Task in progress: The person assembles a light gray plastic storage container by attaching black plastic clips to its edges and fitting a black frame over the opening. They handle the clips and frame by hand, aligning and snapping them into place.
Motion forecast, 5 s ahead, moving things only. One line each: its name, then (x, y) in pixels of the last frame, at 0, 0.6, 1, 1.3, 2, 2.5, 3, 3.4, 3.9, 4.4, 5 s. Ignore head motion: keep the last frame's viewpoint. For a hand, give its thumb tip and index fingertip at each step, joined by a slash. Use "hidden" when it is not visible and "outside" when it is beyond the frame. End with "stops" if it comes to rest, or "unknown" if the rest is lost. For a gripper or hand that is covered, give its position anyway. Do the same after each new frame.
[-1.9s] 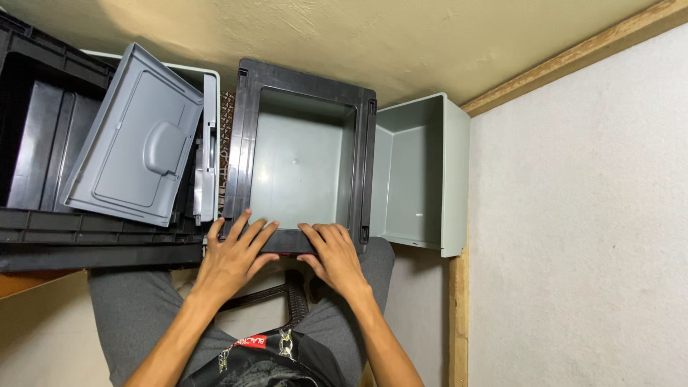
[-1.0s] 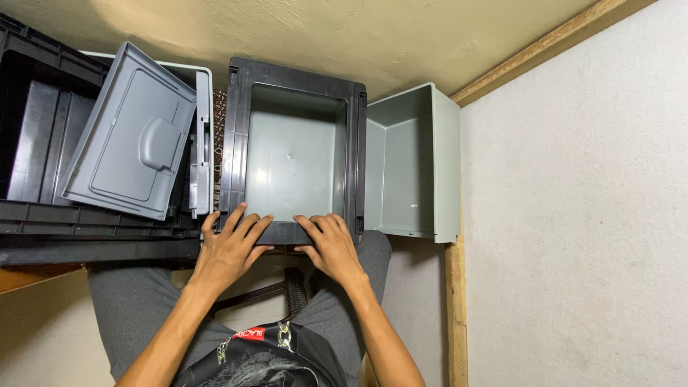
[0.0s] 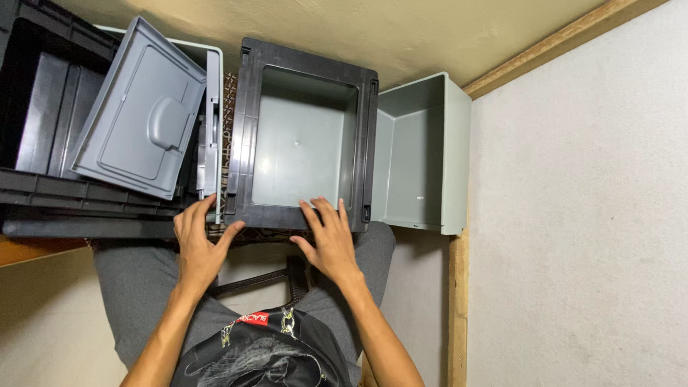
left hand: (243, 227)/(216, 197) (233, 217)/(226, 206) (233, 171)/(226, 159) (244, 93)/(232, 84) (244, 70)/(240, 66) (243, 68)/(239, 66) (243, 68)/(238, 73) (244, 68)/(239, 74) (236, 168)/(224, 153) (234, 221)/(219, 201) (238, 221)/(221, 193)
right hand: (292, 239)/(302, 201) (258, 232)/(260, 200) (305, 184)/(315, 160) (363, 125)/(379, 108) (368, 97)/(372, 84) (377, 100)/(364, 105) (377, 96)/(368, 97) (374, 96)/(366, 98) (369, 174)/(362, 170) (365, 223)/(364, 209) (364, 225)/(366, 210)

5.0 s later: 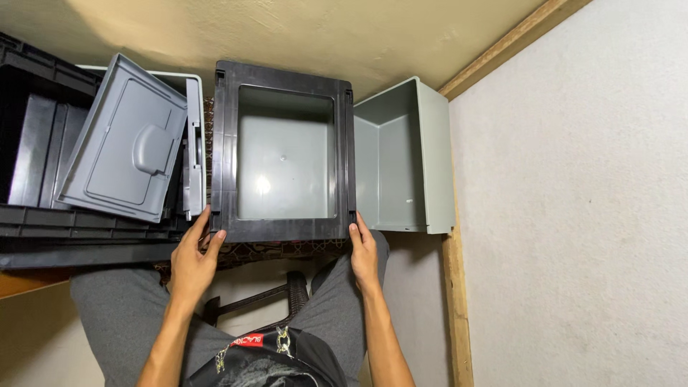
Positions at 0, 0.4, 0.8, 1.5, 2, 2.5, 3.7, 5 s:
left hand: (224, 233)/(206, 208) (220, 182)/(209, 167) (225, 101)/(212, 90) (221, 93)/(214, 84) (220, 90)/(214, 81) (228, 103)/(213, 93) (224, 173)/(214, 159) (222, 253)/(212, 229)
right hand: (352, 225)/(353, 211) (345, 191)/(359, 173) (344, 144)/(354, 132) (345, 136)/(350, 124) (352, 113)/(346, 117) (352, 116)/(347, 117) (355, 162)/(355, 157) (293, 253)/(301, 226)

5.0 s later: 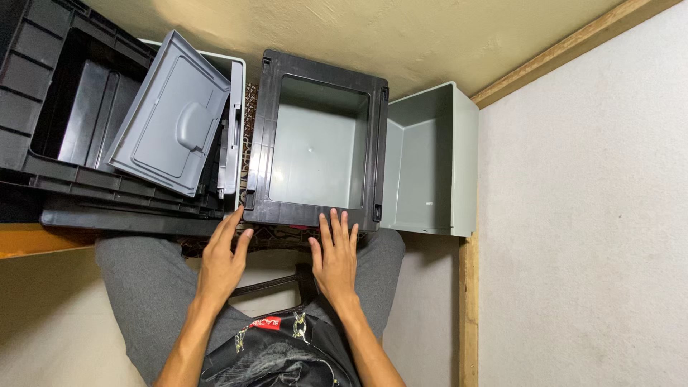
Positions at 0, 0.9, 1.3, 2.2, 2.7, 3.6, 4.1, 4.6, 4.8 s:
gray plastic drawer front panel with handle: (171, 116) (171, 116) (171, 116) (171, 116) (162, 123) (155, 117) (158, 104) (93, 86) (78, 85)
left hand: (247, 230)/(240, 206) (177, 217)/(174, 202) (159, 212)/(152, 197) (111, 197)/(100, 183) (91, 206)/(74, 199) (99, 208)/(75, 201) (111, 207)/(93, 199) (138, 172)/(126, 158) (133, 183)/(116, 168)
right hand: (312, 240)/(324, 215) (246, 234)/(246, 205) (216, 218)/(211, 190) (157, 208)/(148, 177) (161, 197)/(144, 178) (179, 192)/(164, 175) (192, 170)/(187, 159) (176, 184)/(154, 172) (161, 183)/(145, 173)

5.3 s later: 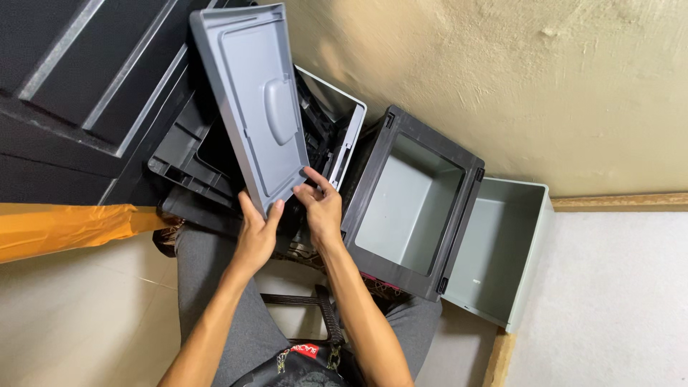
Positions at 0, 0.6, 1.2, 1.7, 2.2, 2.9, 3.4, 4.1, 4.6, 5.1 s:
black ribbed plastic clip post: hidden hidden hidden hidden (301, 197) (354, 233) (403, 288) (415, 302) (428, 308) (418, 310)
left hand: (279, 200)/(258, 186) (276, 196)/(265, 211) (284, 207)/(278, 206) (291, 223)/(283, 215) (292, 221)/(286, 207) (323, 280)/(319, 257) (377, 314)/(382, 292) (389, 327)/(395, 306) (409, 331)/(416, 311) (407, 317)/(404, 295)
right hand: (295, 189)/(306, 169) (296, 173)/(292, 157) (309, 188)/(302, 174) (306, 217)/(308, 200) (307, 219)/(305, 201) (363, 255)/(365, 228) (406, 315)/(412, 287) (418, 330)/(421, 302) (410, 340)/(426, 319) (426, 348)/(430, 335)

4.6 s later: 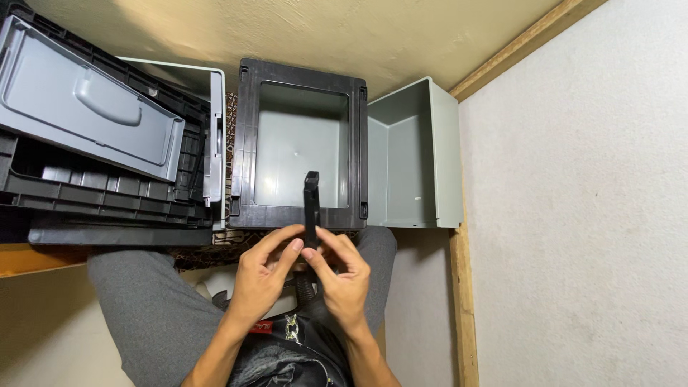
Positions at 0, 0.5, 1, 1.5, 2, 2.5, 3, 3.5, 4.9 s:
black ribbed plastic clip post: (312, 218) (304, 224) (325, 235) (366, 242) (406, 207) (399, 199) (394, 201) (391, 203) (386, 206)
left hand: (299, 246)/(304, 227) (294, 236)/(294, 219) (313, 239)/(315, 225) (353, 238)/(356, 235) (348, 231)/(338, 202) (345, 233)/(333, 204) stops
right hand: (306, 254)/(314, 228) (324, 253)/(322, 240) (342, 234)/(341, 216) (413, 204)/(376, 186) (442, 183)/(418, 194) (425, 185)/(406, 195) (412, 187)/(396, 196) (403, 194)/(390, 203) (369, 216)/(374, 195)

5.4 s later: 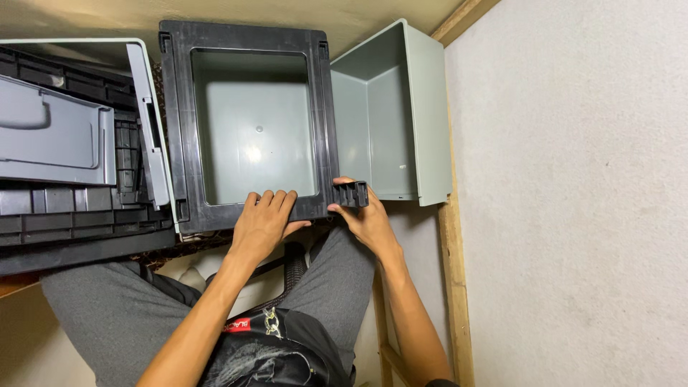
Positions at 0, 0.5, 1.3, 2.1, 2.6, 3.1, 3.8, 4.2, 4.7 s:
black ribbed plastic clip post: hidden hidden hidden hidden hidden (115, 180) (130, 181) (109, 187) (136, 201)
left hand: (308, 225)/(289, 195) (302, 228)/(287, 190) (284, 229)/(271, 191) (235, 261)/(215, 230) (155, 257)/(126, 238) (138, 235)/(124, 225) (151, 223)/(147, 223) (130, 225)/(125, 227) (142, 266)/(149, 259)
right hand: (328, 209)/(336, 184) (328, 209)/(338, 177) (329, 208)/(343, 174) (272, 243)/(281, 224) (179, 250)/(174, 224) (149, 231)/(139, 208) (150, 228)/(143, 203) (144, 231)/(136, 209) (160, 231)/(163, 206)

